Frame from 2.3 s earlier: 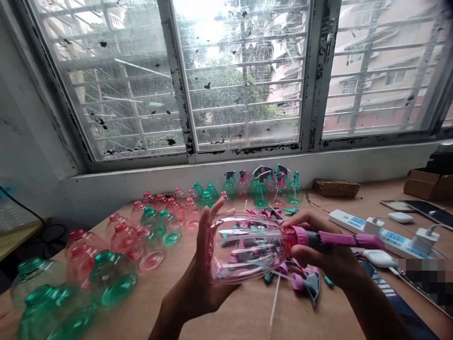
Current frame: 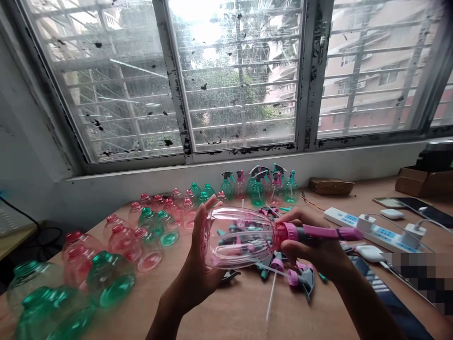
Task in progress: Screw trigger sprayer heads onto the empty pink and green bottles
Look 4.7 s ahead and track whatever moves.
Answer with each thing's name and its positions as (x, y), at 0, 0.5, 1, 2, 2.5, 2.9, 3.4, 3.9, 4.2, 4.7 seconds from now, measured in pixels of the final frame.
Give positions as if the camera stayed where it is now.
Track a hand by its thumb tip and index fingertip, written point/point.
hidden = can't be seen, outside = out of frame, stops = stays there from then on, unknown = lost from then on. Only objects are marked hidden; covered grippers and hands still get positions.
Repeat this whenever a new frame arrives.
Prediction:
pink and grey trigger sprayer head: (321, 233) (320, 232) (320, 234) (321, 231) (330, 245) (334, 249) (326, 241) (322, 237) (320, 237) (319, 234)
left hand: (238, 259)/(203, 207) (239, 262)/(199, 209) (245, 270)/(200, 205) (245, 270)/(205, 204) (244, 266)/(227, 214) (240, 264)/(214, 204) (243, 262)/(207, 201) (242, 258)/(205, 202) (247, 267)/(206, 204) (247, 262)/(202, 203)

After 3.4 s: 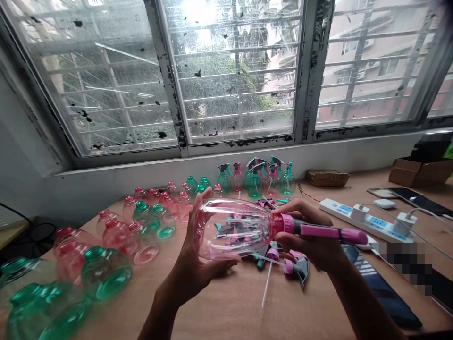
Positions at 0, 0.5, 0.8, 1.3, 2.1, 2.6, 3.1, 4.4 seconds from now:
pink and grey trigger sprayer head: (321, 231) (317, 228) (315, 228) (314, 225) stops
left hand: (237, 254)/(200, 194) (236, 251)/(197, 195) (242, 258)/(198, 196) (241, 254)/(194, 195) (235, 247)/(198, 195) (240, 249)/(195, 194) (239, 251)/(202, 195) (241, 268)/(197, 196)
right hand: (270, 239)/(277, 221) (268, 238)/(275, 219) (267, 236)/(275, 218) (267, 234)/(274, 217) (267, 232)/(273, 216) (270, 233)/(274, 217) stops

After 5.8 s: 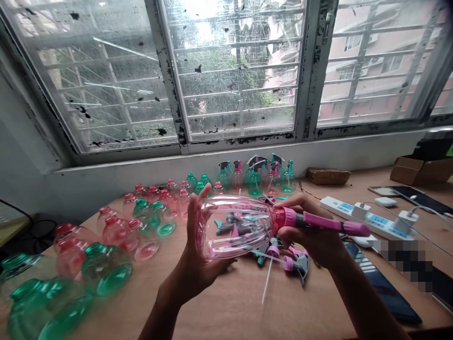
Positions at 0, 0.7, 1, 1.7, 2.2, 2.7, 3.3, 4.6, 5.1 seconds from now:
left hand: (241, 255)/(191, 196) (241, 265)/(199, 192) (242, 254)/(199, 193) (243, 264)/(201, 193) (241, 253)/(192, 191) (236, 247)/(192, 194) (238, 251)/(195, 192) (241, 256)/(196, 192) (237, 245)/(197, 193)

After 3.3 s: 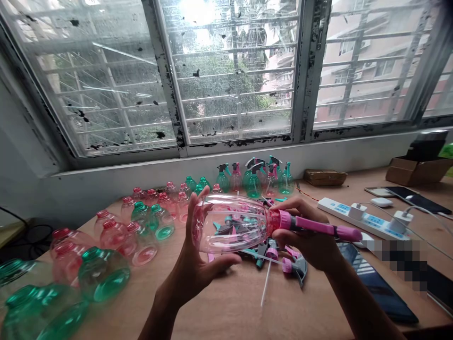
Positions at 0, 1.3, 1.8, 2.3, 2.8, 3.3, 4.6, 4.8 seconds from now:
pink transparent bottle: (232, 224) (233, 224) (232, 226) (229, 225) (234, 218) (236, 213) (236, 213) (241, 213)
pink and grey trigger sprayer head: (317, 227) (318, 227) (314, 225) (314, 230) (317, 221) (319, 213) (317, 215) (320, 210)
left hand: (237, 253)/(194, 195) (240, 258)/(195, 195) (236, 247)/(195, 196) (233, 246)/(190, 196) (228, 236)/(193, 196) (229, 234)/(205, 198) (220, 235)/(208, 218) (218, 230)/(210, 214)
right hand: (267, 233)/(274, 215) (270, 232)/(276, 214) (269, 230)/(274, 215) (266, 241)/(273, 219) (269, 231)/(275, 216) (271, 223)/(278, 215) (271, 222)/(279, 221) (276, 219)/(280, 221)

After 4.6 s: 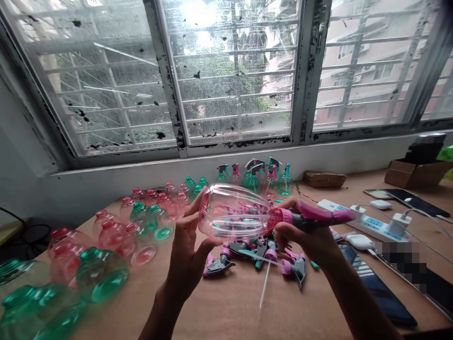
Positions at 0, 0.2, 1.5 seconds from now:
pink and grey trigger sprayer head: (316, 216) (320, 211) (321, 235)
right hand: (271, 223)/(279, 223) (276, 220)/(280, 222) (273, 222)/(287, 251)

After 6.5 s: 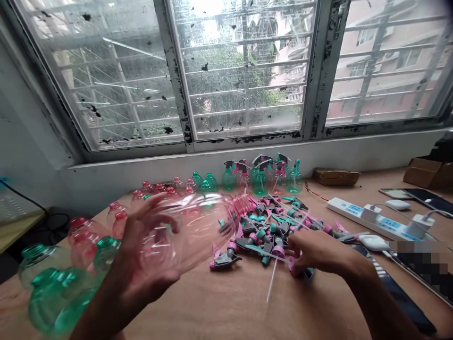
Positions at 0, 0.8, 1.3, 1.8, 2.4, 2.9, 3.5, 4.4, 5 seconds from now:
pink transparent bottle: (191, 231) (188, 216) (191, 215) (214, 224) (234, 221) (237, 218) (236, 224) (236, 220) (233, 221)
pink and grey trigger sprayer head: (301, 264) (308, 231) (309, 232) (301, 222) (298, 216) (297, 222) (297, 227) (296, 226) (290, 226)
left hand: (182, 258)/(168, 198) (176, 232)/(174, 194) (173, 232)/(172, 183) (204, 247)/(196, 191) (224, 245)/(208, 192) (226, 238)/(210, 190) (232, 258)/(212, 193) (235, 249)/(211, 190) (232, 244)/(210, 189)
right hand: (298, 270)/(298, 261) (300, 239)/(281, 224) (302, 242)/(282, 225) (289, 230)/(278, 208) (281, 222)/(277, 215) (272, 230)/(277, 219) (271, 239)/(275, 225) (271, 234)/(275, 223) (266, 234)/(270, 224)

